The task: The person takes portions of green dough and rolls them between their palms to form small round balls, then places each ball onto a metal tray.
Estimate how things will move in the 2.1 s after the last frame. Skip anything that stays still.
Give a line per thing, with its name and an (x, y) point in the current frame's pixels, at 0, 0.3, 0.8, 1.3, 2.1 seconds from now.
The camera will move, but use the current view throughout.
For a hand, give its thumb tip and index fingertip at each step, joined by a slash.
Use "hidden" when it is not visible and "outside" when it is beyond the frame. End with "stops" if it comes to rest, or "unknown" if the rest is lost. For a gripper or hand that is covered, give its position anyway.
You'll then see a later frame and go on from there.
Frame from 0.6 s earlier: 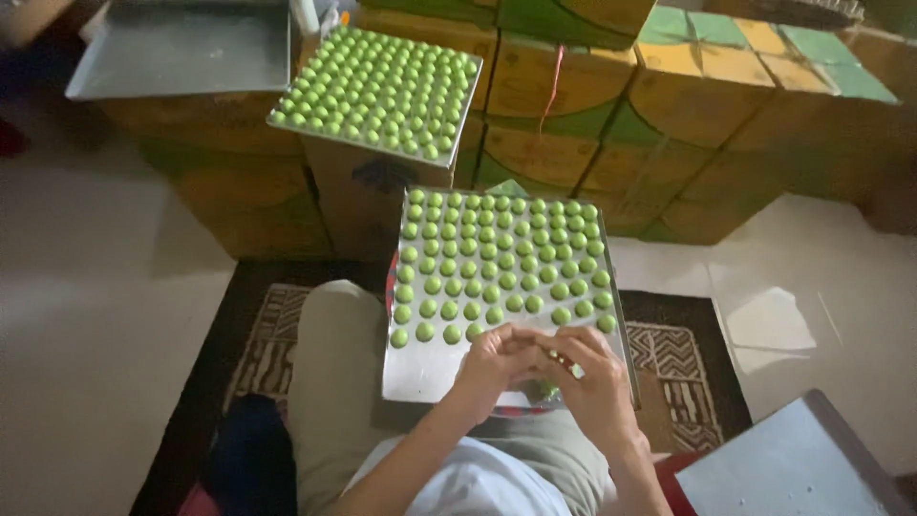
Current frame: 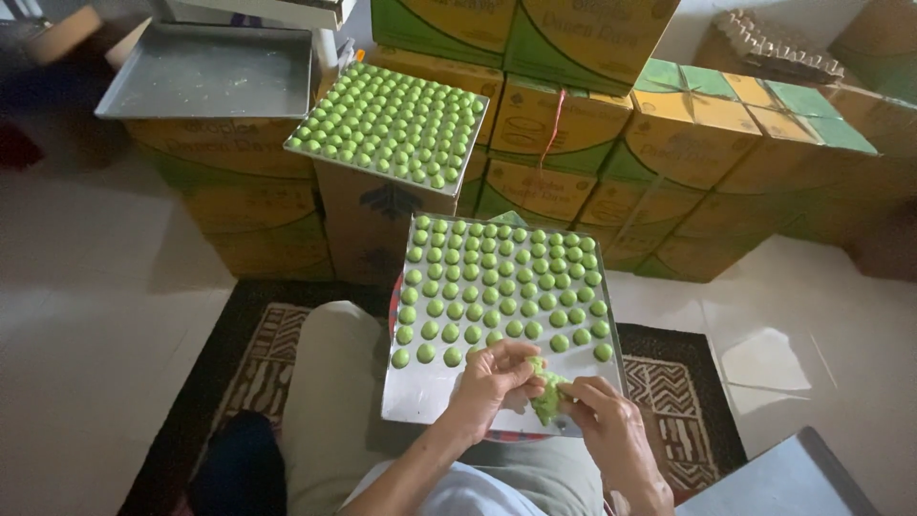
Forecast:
right hand: (568, 407)/(560, 394) (574, 398)/(567, 390) (544, 379)/(540, 365) (545, 381)/(540, 366) (536, 391)/(553, 350)

